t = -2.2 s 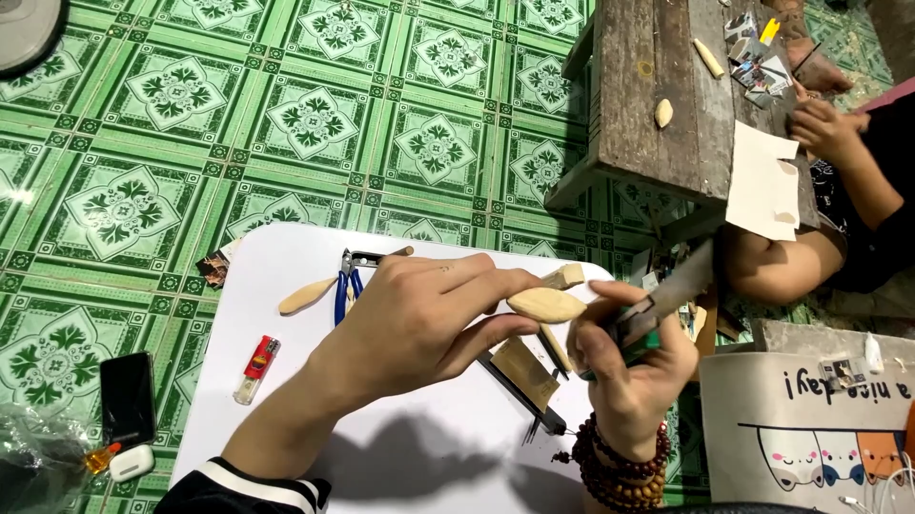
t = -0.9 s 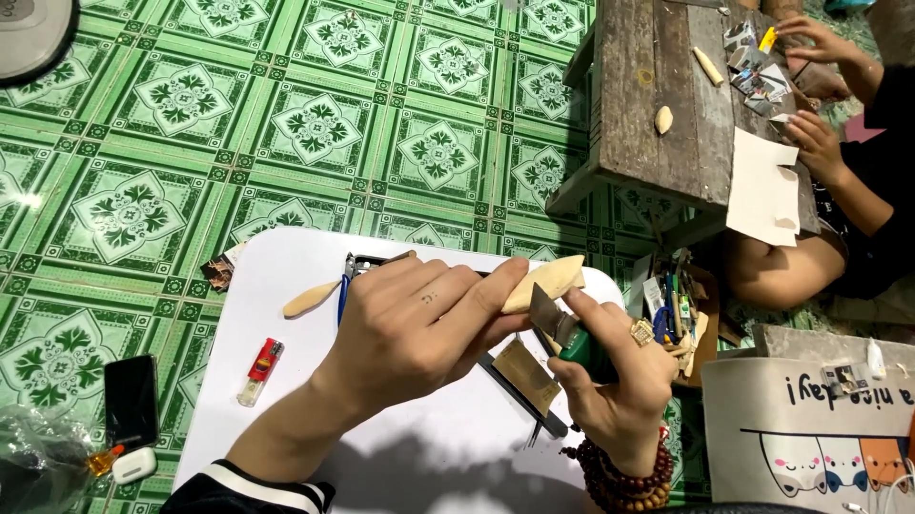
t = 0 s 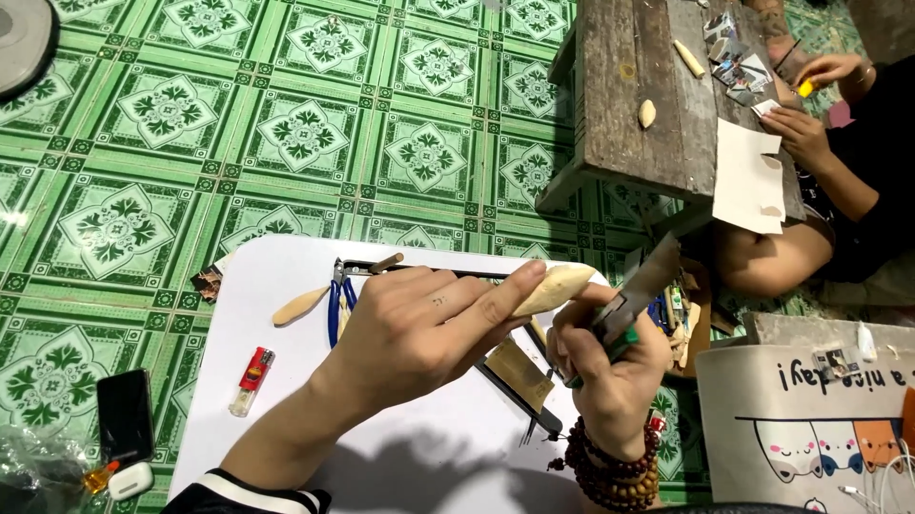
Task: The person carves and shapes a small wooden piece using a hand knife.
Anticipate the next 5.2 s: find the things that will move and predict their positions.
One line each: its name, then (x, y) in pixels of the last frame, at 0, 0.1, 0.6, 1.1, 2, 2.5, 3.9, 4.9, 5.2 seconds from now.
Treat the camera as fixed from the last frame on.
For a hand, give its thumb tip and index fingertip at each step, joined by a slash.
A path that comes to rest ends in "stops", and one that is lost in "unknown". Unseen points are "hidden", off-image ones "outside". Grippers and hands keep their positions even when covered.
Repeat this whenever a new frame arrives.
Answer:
small leaf-shaped wooden piece: (552, 290) (558, 297) (555, 308) (532, 309) (492, 294) (488, 290) (454, 297) (465, 298) (458, 280)
green-handled utility knife: (618, 317) (627, 312) (628, 313) (593, 317) (538, 347) (539, 344) (555, 325) (542, 335) (546, 335)
left hand: (516, 305)/(541, 255) (520, 314)/(547, 265) (516, 319)/(548, 275) (520, 331)/(534, 298) (487, 306)/(498, 310) (474, 298)/(492, 299) (449, 289)/(460, 297) (463, 299)/(480, 267) (467, 311)/(443, 269)
right hand: (570, 335)/(574, 293) (581, 322)/(584, 285) (578, 324)/(577, 299) (543, 332)/(549, 307) (524, 384)/(522, 311) (518, 379)/(519, 306) (536, 361)/(539, 288) (521, 366)/(525, 297) (525, 366)/(529, 297)

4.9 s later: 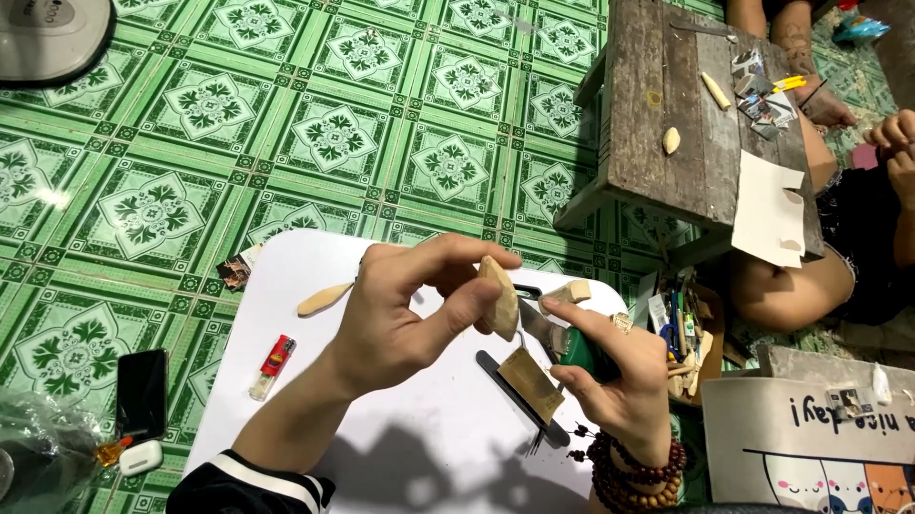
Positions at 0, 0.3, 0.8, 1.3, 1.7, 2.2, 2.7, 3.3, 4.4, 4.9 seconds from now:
small leaf-shaped wooden piece: (499, 297) (493, 280) (497, 277) (495, 279) (495, 280) (504, 281) (505, 284) (510, 288) stops
left hand: (497, 298)/(516, 268) (500, 309)/(479, 269) (503, 310)/(471, 279) (500, 307)/(475, 278) (502, 310)/(470, 287) (500, 296)/(478, 287) (491, 288)/(490, 282) (499, 303)/(488, 277) (506, 308)/(492, 276) (495, 299)/(485, 267)

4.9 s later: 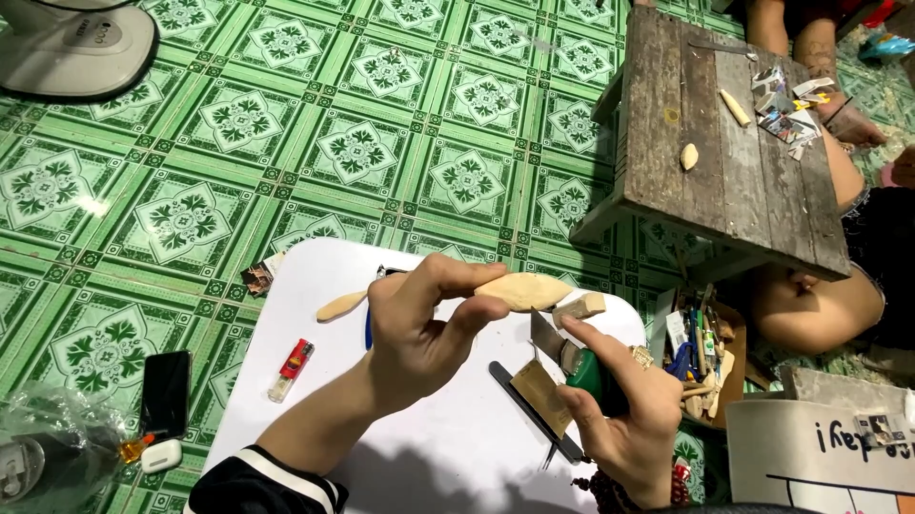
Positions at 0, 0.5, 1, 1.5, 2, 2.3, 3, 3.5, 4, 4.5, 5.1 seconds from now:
small leaf-shaped wooden piece: (525, 291) (563, 302) (557, 297) (564, 296) (571, 290) (573, 299) (570, 299) (553, 284) (539, 284) (556, 293) (569, 308)
green-handled utility knife: (575, 360) (588, 353) (576, 343) (569, 337) (582, 328) (577, 335) (574, 332) (609, 330) (619, 324) (590, 353) (579, 347)
left hand: (506, 306)/(497, 276) (526, 327)/(557, 276) (520, 337)/(572, 269) (555, 333)/(578, 271) (564, 328)/(581, 272) (564, 336)/(579, 280) (563, 327)/(576, 278) (544, 306)/(572, 253) (535, 304)/(570, 266) (540, 347)/(591, 258) (570, 352)/(587, 287)
right hand: (552, 385)/(569, 323) (565, 373)/(590, 318) (555, 358)/(575, 310) (544, 354)/(574, 302) (553, 344)/(584, 298) (551, 352)/(581, 306) (552, 344)/(584, 305) (597, 349)/(598, 295) (607, 350)/(600, 293) (569, 380)/(582, 326) (554, 360)/(581, 315)

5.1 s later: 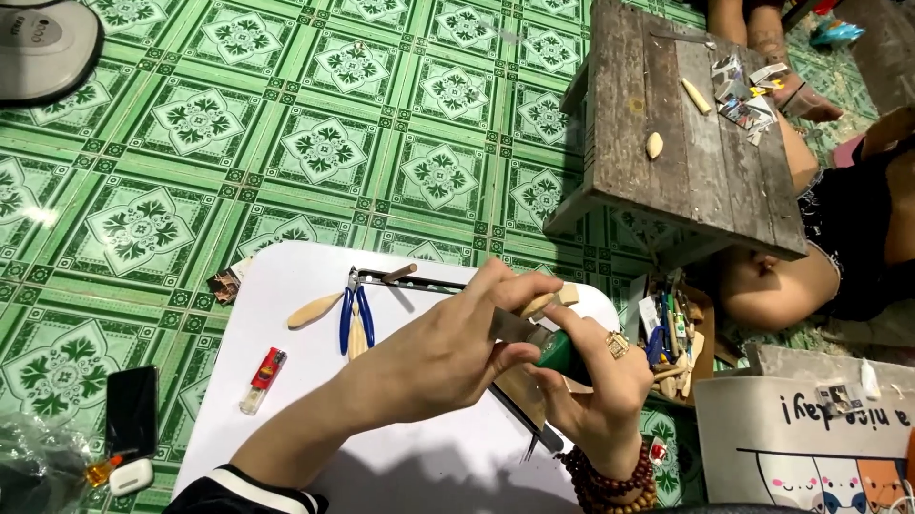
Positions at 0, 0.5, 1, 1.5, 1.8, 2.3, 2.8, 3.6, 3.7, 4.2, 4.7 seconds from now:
small leaf-shaped wooden piece: (533, 306) (523, 297) (533, 308) (527, 310) (529, 309) (540, 304) (522, 313) (507, 301) (507, 298) (515, 318) (513, 328)
green-handled utility knife: (546, 343) (539, 336) (546, 338) (540, 340) (542, 339) (556, 340) (537, 350) (581, 335) (556, 335) (538, 343) (540, 350)
left hand: (536, 350)/(550, 284) (529, 342)/(542, 262) (540, 343)/(540, 280) (536, 348)/(533, 290) (539, 348)/(541, 287) (539, 349)/(522, 317) (495, 352)/(549, 282) (497, 300)/(514, 286) (496, 292)/(518, 283) (521, 360)/(524, 312) (524, 367)/(513, 323)
right hand: (522, 357)/(548, 310) (515, 348)/(544, 300) (521, 347)/(559, 304) (517, 344)/(553, 305) (516, 351)/(551, 303) (531, 347)/(573, 302) (517, 369)/(543, 313) (565, 361)/(581, 296) (537, 355)/(563, 295) (524, 360)/(548, 299) (521, 359)/(548, 300)

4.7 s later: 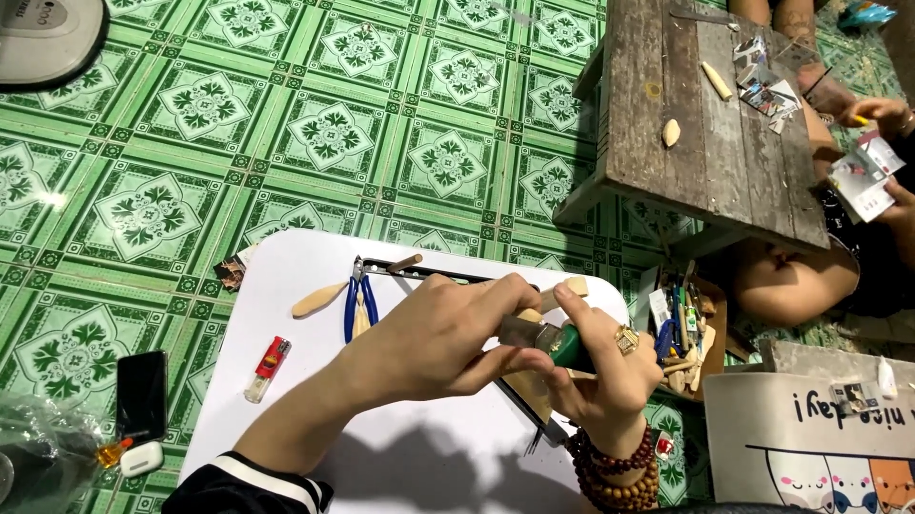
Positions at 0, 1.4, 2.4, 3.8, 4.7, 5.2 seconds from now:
small leaf-shaped wooden piece: (526, 317) (541, 299) (535, 309) (512, 354) (510, 305) (523, 312)
green-handled utility knife: (553, 340) (563, 336) (569, 350) (552, 373) (585, 342) (566, 342)
left hand: (537, 357)/(527, 311) (520, 314)/(552, 282) (516, 320)/(545, 297) (543, 405)/(518, 362) (527, 330)/(537, 300) (531, 329)/(539, 295)
right hand: (533, 349)/(562, 289) (541, 350)/(573, 292) (545, 361)/(578, 306) (551, 373)/(567, 312) (562, 358)/(592, 299) (543, 346)/(588, 297)

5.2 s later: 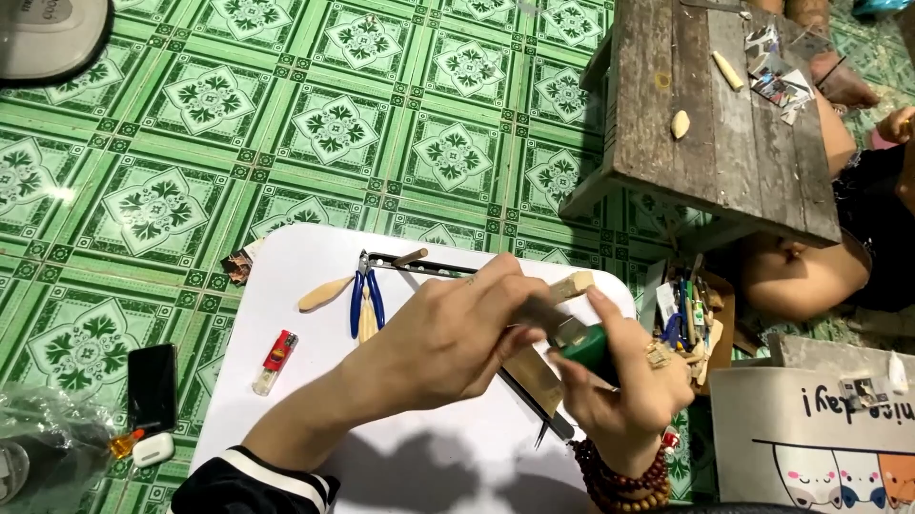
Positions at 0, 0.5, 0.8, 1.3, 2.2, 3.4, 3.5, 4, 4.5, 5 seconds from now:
green-handled utility knife: (573, 336) (565, 337) (568, 335) (569, 339) (573, 348) (580, 324) (565, 328) (562, 331) (622, 318) (570, 342)
left hand: (537, 322)/(545, 287) (522, 335)/(554, 283) (547, 335)/(556, 284) (553, 335)/(551, 287) (532, 313)/(537, 293) (524, 301)/(544, 265) (522, 310)/(553, 268) (545, 335)/(539, 289) (539, 311)/(549, 275) (520, 341)/(571, 278)
right hand: (549, 339)/(596, 290) (539, 351)/(575, 296) (544, 350)/(581, 293) (546, 350)/(587, 291) (546, 361)/(578, 306) (553, 338)/(595, 282) (538, 344)/(578, 289) (546, 336)/(580, 286) (591, 331)/(623, 281) (542, 356)/(580, 301)

